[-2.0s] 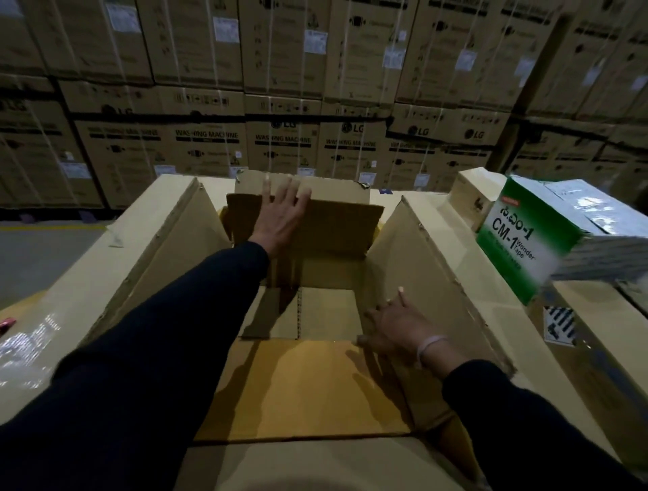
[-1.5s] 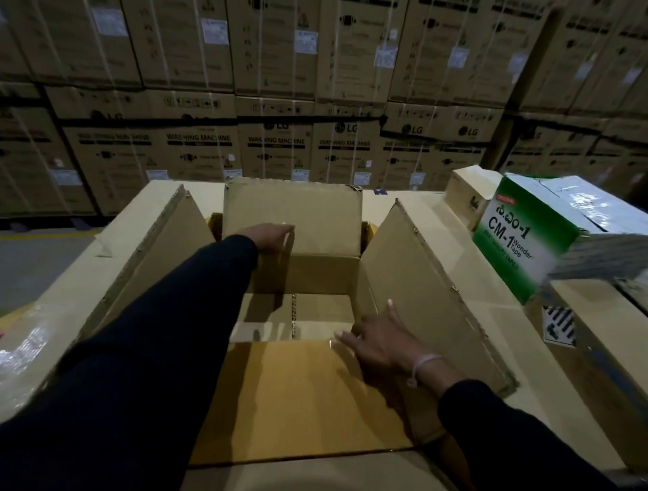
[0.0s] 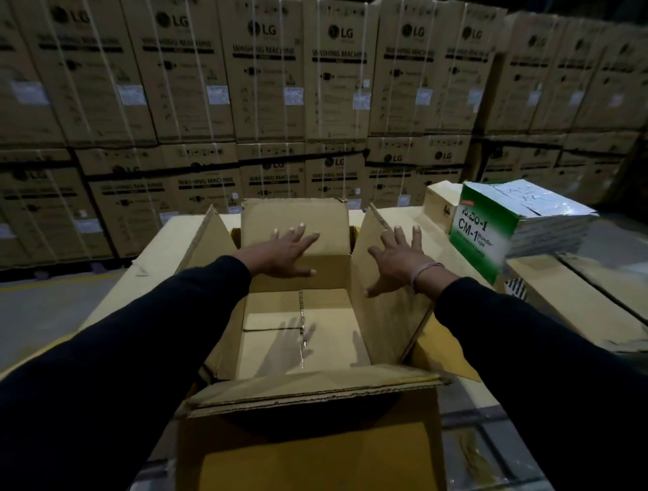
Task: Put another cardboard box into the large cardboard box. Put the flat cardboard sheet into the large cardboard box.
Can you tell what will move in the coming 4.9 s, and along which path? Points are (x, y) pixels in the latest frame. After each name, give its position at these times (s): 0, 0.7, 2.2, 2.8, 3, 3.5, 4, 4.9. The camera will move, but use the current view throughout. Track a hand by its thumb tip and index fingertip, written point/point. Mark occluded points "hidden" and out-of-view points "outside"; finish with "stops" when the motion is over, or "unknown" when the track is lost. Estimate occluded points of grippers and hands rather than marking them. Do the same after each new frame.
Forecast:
shallow cardboard box with torn flaps: (582, 304) (582, 304) (539, 333) (522, 343) (520, 348) (504, 266) (497, 153) (312, 83)
left hand: (312, 271)/(317, 230) (522, 280)/(512, 234) (597, 295)/(548, 276) (636, 324)/(570, 304) outside/(575, 312) outside/(590, 227) outside/(598, 81) (347, 106)/(295, 37)
right hand: (363, 292)/(372, 250) (569, 283)/(583, 266) (620, 300)/(628, 285) outside outside outside outside (406, 108)/(428, 45)

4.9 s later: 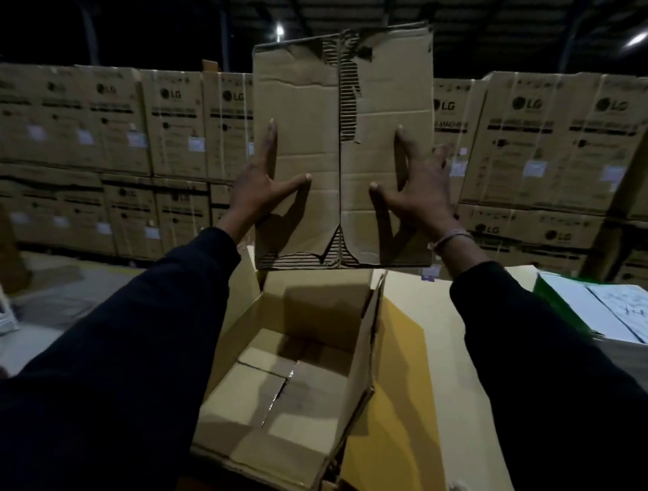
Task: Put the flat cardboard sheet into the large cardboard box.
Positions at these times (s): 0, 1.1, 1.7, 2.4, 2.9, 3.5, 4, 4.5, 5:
shallow cardboard box with torn flaps: (341, 152) (269, 354) (275, 360) (269, 361) (265, 359) (258, 368) (265, 362) (278, 354) (276, 356)
left hand: (311, 177)/(271, 121) (258, 334)/(252, 313) (263, 358)/(263, 333) (283, 352)/(274, 346) (212, 340)/(231, 316) (257, 331)/(273, 296) (280, 327)/(296, 305) (318, 289)/(325, 263) (301, 310)/(316, 289)
right hand: (373, 184)/(402, 128) (271, 346)/(322, 337) (263, 374)/(322, 354) (333, 359)/(337, 356) (297, 358)/(304, 370) (271, 433)/(293, 392) (269, 437)/(295, 385) (285, 444)/(297, 394) (263, 429)/(291, 390)

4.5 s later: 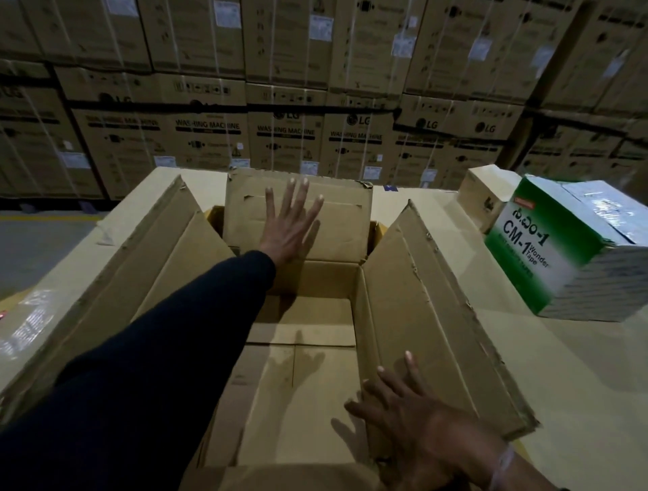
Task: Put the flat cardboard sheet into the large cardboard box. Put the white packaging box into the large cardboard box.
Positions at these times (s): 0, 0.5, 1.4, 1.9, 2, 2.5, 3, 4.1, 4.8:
shallow cardboard box with torn flaps: (299, 349) (297, 351) (284, 357) (289, 343) stops
white and green CM-1 tape box: (569, 246) (569, 246) (569, 246) (569, 246) (569, 246) (569, 246) (569, 246) (564, 246) (516, 246)
left hand: (312, 234)/(319, 196) (294, 267)/(305, 233) (206, 364)/(210, 302) (267, 355)/(271, 288) (285, 356)/(286, 287) (440, 390)/(415, 293) outside outside/(610, 217) (596, 214)/(573, 203)
right hand: outside/(343, 397) outside/(339, 400) (390, 423)/(381, 341) (364, 393)/(372, 317) (372, 394)/(378, 317) (471, 397)/(482, 307) outside outside (647, 223)/(635, 212)

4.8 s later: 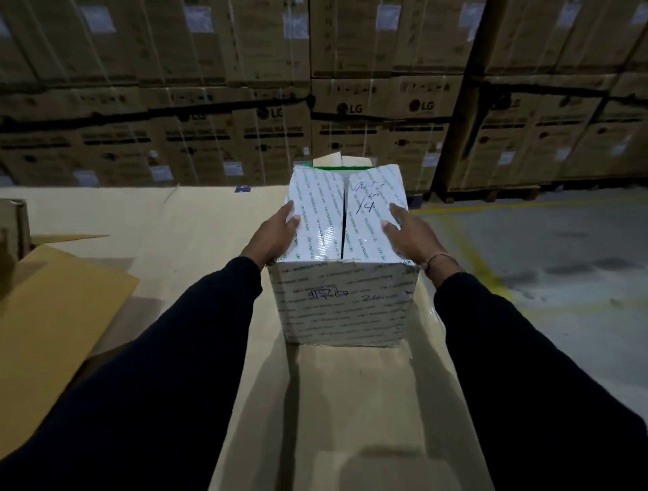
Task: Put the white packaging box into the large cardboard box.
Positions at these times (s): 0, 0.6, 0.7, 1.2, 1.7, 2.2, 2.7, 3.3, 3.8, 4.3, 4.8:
white and green CM-1 tape box: (344, 248) (343, 247) (338, 247) (219, 195) outside outside outside outside outside outside outside
left hand: (298, 215)/(291, 202) (290, 241)/(280, 212) (280, 251)/(269, 216) outside unknown
right hand: (382, 221)/(391, 206) (386, 252)/(393, 216) (380, 258)/(386, 218) (194, 254)/(197, 166) unknown

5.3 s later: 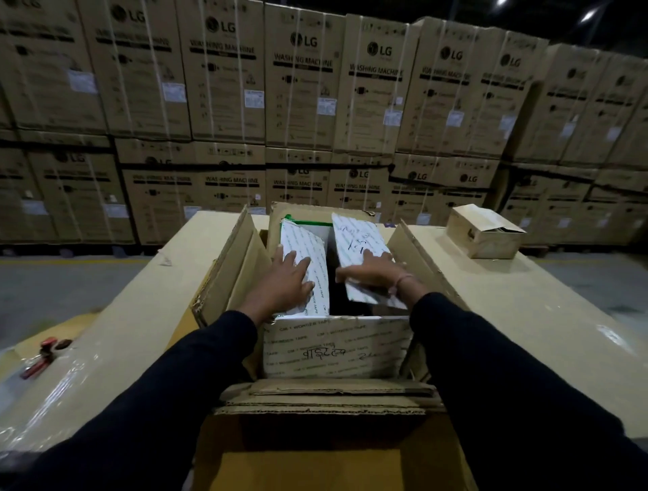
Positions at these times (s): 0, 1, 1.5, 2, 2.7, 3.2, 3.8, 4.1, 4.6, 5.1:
white and green CM-1 tape box: (334, 299) (339, 299) (338, 295) (336, 298) (338, 296) (343, 292) (341, 286) (337, 293) (330, 296) (327, 291)
left hand: (313, 279)/(305, 252) (338, 307)/(340, 292) (385, 233)/(344, 243) (270, 262)/(262, 241) (321, 286)/(344, 236) (349, 230)/(341, 223) (331, 238)/(328, 215) (328, 249)/(329, 221) (284, 256)/(284, 238) (264, 248)/(269, 238)
right hand: (329, 274)/(358, 265) (380, 302)/(384, 275) (389, 286)/(387, 272) (389, 296)/(384, 275) (387, 295)/(387, 270) (386, 295)/(385, 264) (396, 329)/(394, 304) (392, 287)/(386, 273) (372, 313)/(368, 309) (346, 274)/(357, 301)

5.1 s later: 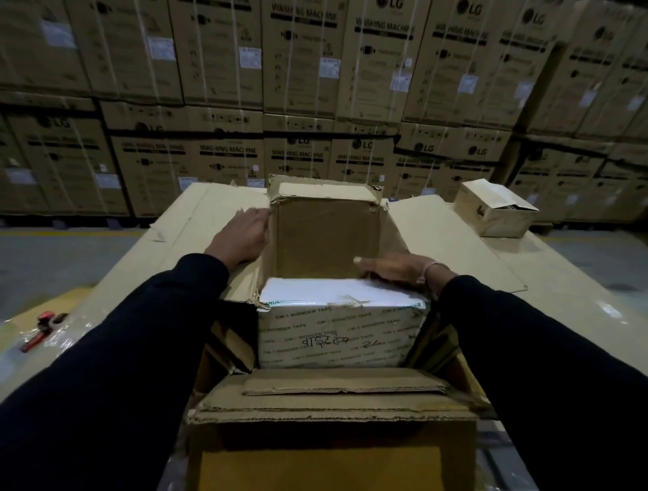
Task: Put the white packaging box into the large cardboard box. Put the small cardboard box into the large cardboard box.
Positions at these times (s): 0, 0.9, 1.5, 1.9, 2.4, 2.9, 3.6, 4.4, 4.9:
white and green CM-1 tape box: (332, 278) (338, 295) (387, 293) (387, 293) (387, 293) (387, 293) hidden hidden hidden
left hand: (262, 227)/(267, 216) (277, 230)/(269, 224) (373, 249)/(341, 223) (580, 281)/(550, 239) (603, 288)/(578, 257) (542, 261)/(522, 243) (526, 250)/(509, 235) (501, 200)/(484, 193) (510, 206)/(492, 197)
right hand: (353, 259)/(364, 287) (382, 337)/(383, 288) (468, 340)/(462, 275) outside/(628, 321) outside (610, 272)/(609, 260) (562, 250)/(556, 245) (507, 200)/(510, 195) (518, 204)/(523, 200)

